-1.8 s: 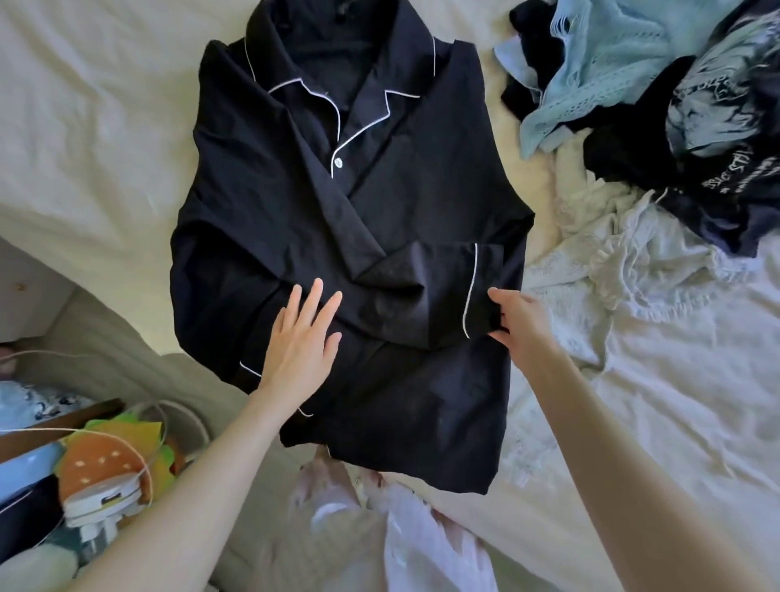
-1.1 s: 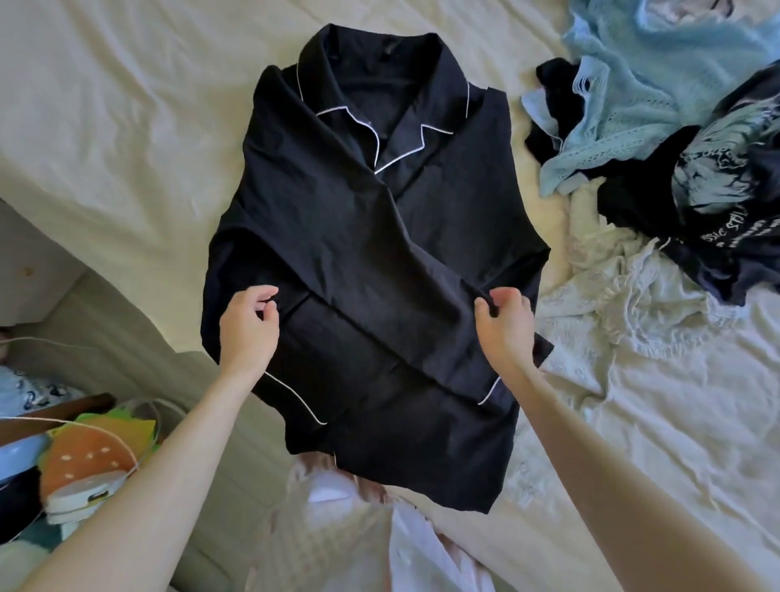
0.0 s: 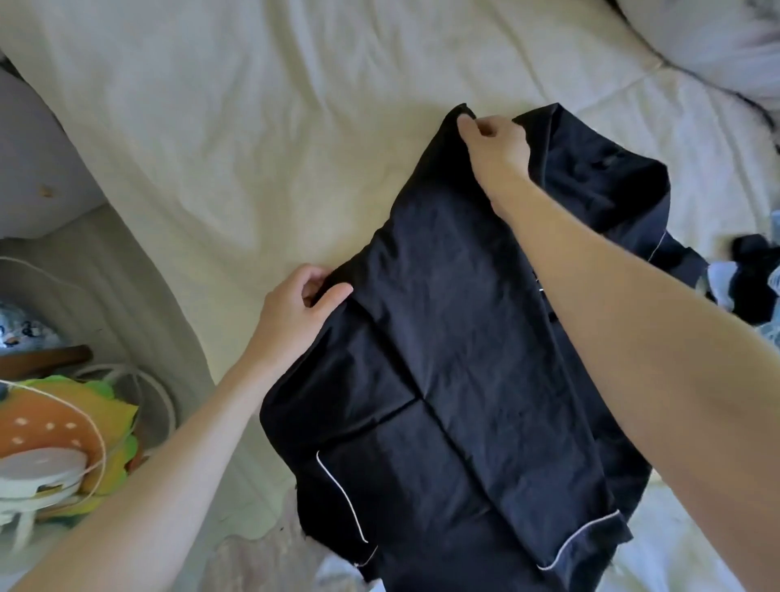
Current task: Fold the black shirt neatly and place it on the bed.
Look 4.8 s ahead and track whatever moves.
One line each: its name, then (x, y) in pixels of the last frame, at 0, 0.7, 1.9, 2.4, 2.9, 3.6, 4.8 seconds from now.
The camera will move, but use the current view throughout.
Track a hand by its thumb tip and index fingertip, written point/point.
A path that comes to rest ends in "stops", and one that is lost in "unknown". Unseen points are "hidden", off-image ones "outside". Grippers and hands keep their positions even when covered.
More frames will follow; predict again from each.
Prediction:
black pajama shirt with white piping: (469, 366) (484, 375) (475, 395) (473, 448) (476, 515) (565, 542) (525, 298)
left hand: (345, 284)/(340, 282) (289, 357)/(272, 377) (242, 528)/(237, 537) outside outside (311, 457)/(326, 465) (448, 169)/(493, 141)
right hand: (461, 117)/(463, 129) (406, 357)/(424, 319) (448, 558)/(464, 518) outside outside outside (643, 263)/(642, 240)

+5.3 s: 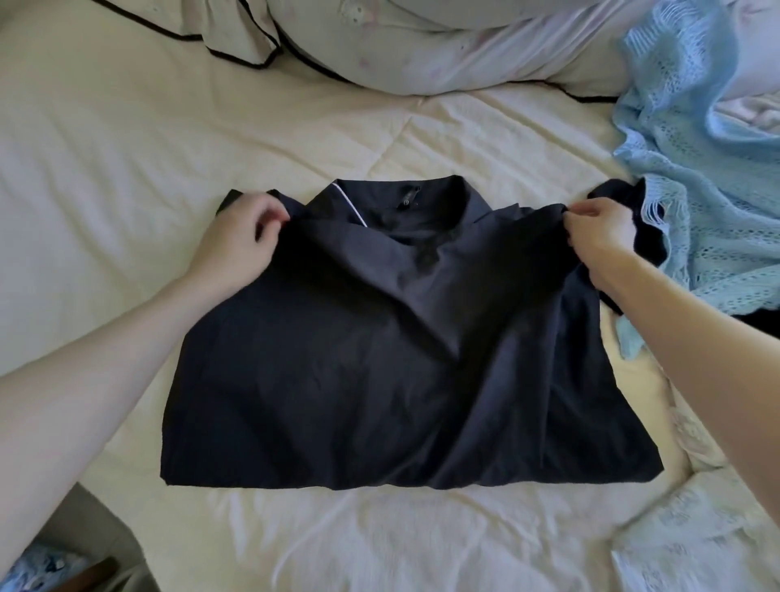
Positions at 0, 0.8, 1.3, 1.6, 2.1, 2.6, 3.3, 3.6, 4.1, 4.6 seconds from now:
black pajama shirt with white piping: (408, 342) (407, 336) (404, 334) (401, 330) (398, 326) (394, 326) (396, 340) (404, 333) (533, 382) (522, 342)
left hand: (272, 217)/(282, 210) (273, 181)/(252, 180) (199, 236)/(202, 257) (199, 241)/(194, 258) (176, 414)/(182, 429) (181, 456)/(193, 470) (187, 450)/(207, 461) (197, 459)/(198, 457) (514, 362)/(498, 374) (451, 479)/(468, 439)
right hand: (568, 214)/(561, 211) (608, 205)/(624, 216) (599, 235)/(599, 247) (597, 237)/(597, 249) (623, 411)/(617, 419) (631, 451)/(618, 461) (605, 454)/(631, 421) (424, 497)/(423, 442) (604, 441)/(565, 432) (631, 420)/(629, 422)

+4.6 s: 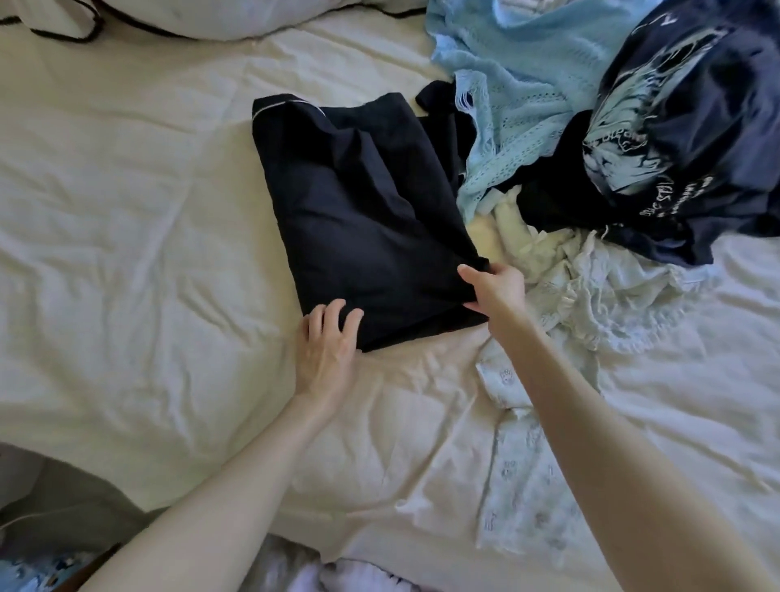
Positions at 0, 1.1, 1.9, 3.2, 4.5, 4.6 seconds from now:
black pajama shirt with white piping: (372, 226) (329, 379) (300, 370) (325, 347) outside outside
left hand: (345, 347)/(352, 314) (240, 499)/(244, 500) (192, 350)/(200, 352) (238, 345)/(240, 341) outside outside
right hand: (462, 262)/(467, 267) (428, 485)/(431, 487) (407, 314)/(407, 309) (402, 349)/(406, 344) outside outside

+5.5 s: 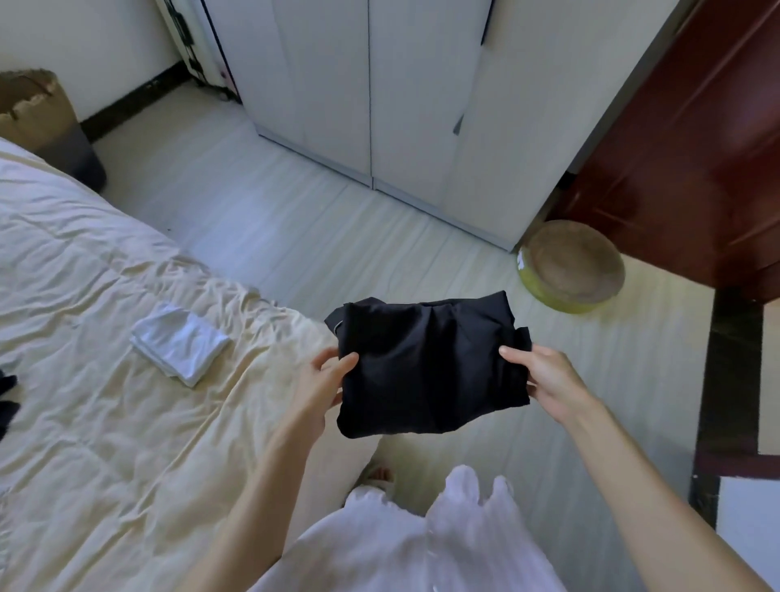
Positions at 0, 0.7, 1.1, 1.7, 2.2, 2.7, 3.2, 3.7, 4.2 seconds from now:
black pajama shirt with white piping: (429, 366) (457, 207) (370, 170) (261, 137) (146, 170) (42, 250) (75, 271) (83, 276) (83, 276)
left hand: (355, 354)/(356, 349) (407, 223)/(404, 224) (337, 196)/(332, 201) (255, 170)/(252, 174) (171, 207)/(168, 209) (69, 281)/(69, 286) (100, 279)/(76, 297) (114, 265)/(96, 297) (234, 264)/(239, 296)
right hand: (497, 351)/(497, 346) (485, 175)/(485, 173) (383, 136)/(378, 136) (245, 105)/(242, 105) (106, 141)/(100, 138) (2, 226)/outside (40, 254)/(18, 259) (74, 249)/(41, 265) (188, 262)/(159, 287)

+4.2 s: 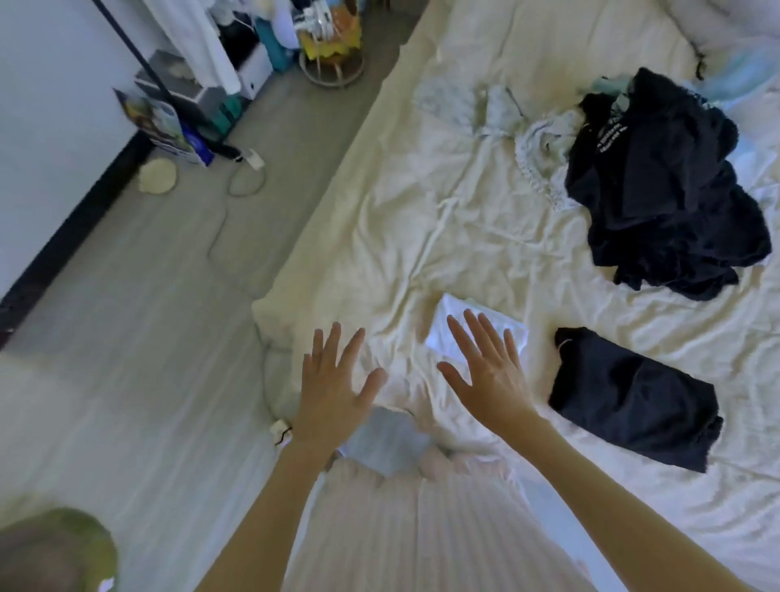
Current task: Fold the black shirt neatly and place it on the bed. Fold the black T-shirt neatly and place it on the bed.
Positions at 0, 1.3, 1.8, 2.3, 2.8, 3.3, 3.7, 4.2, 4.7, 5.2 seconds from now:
black T-shirt with graphic print: (652, 153) (652, 153) (652, 153) (652, 153) (652, 153) (652, 153) (652, 153) (654, 151) (639, 69) outside
left hand: (379, 366)/(359, 323) (32, 93)/(29, 65) (91, 6)/outside outside outside outside outside (568, 17)/(593, 20) outside outside
right hand: (439, 362)/(451, 315) (106, 100)/(127, 68) outside outside outside outside outside (645, 76)/(661, 89) outside outside

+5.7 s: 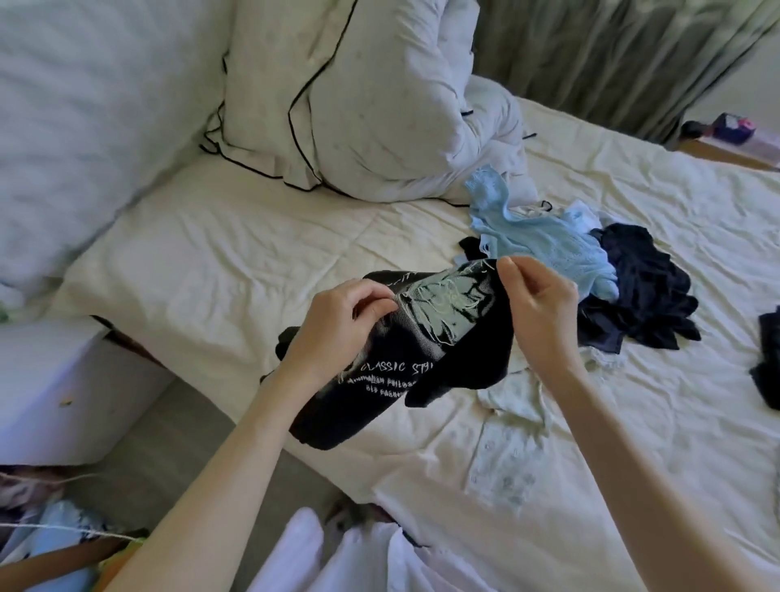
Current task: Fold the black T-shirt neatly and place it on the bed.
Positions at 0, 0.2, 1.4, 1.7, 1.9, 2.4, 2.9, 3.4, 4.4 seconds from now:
black T-shirt with graphic print: (396, 354) (403, 387) (402, 379) (396, 380) (389, 377) (375, 377) (384, 368) (380, 366) (391, 349)
left hand: (392, 302)/(396, 298) (382, 335)/(386, 332) (369, 450)/(366, 441) (330, 402)/(328, 403) (330, 378)/(329, 378) (325, 322)/(325, 323) (374, 410)/(370, 396) (385, 420)/(389, 419) (436, 413)/(434, 417)
right hand: (497, 261)/(485, 275) (475, 290)/(467, 298) (432, 434)/(426, 432) (400, 419)/(403, 408) (353, 425)/(360, 397) (395, 328)/(394, 332) (431, 392)/(433, 396) (447, 333)/(443, 335) (432, 352)/(430, 353)

